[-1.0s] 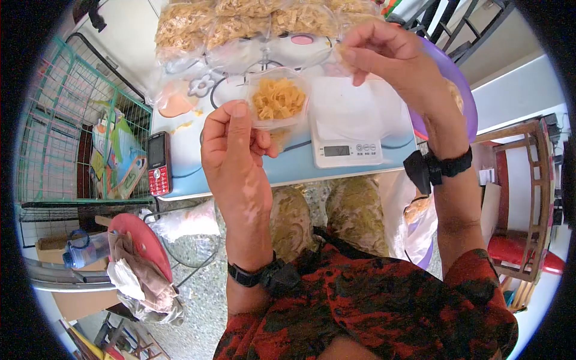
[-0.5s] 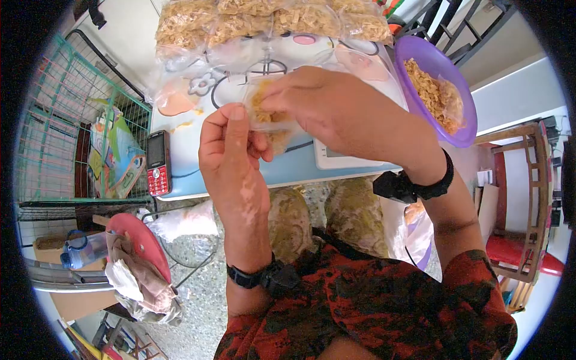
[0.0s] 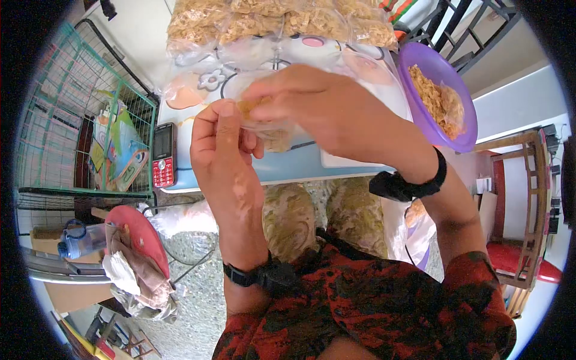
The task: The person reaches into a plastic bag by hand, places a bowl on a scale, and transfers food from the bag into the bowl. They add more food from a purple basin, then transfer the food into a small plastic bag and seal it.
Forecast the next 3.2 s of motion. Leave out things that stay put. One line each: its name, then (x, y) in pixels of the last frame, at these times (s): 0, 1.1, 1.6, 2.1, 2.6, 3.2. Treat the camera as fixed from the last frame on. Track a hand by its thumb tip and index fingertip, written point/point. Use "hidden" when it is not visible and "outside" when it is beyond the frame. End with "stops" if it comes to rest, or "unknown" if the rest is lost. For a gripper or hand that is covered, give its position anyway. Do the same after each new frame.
small clear zip bag of yellow food pieces: (268, 121) (338, 256) (389, 331) (357, 292) (387, 309) (379, 306)
left hand: (228, 103)/(231, 111) (224, 277)/(205, 189) outside/(377, 242) (292, 300)/(299, 235) (391, 320)/(369, 280) (386, 291)/(371, 281)
right hand: (289, 123)/(275, 113) (378, 234)/(408, 219) (441, 306)/(450, 265) (377, 297)/(411, 224) (433, 263)/(426, 242) (401, 297)/(409, 262)

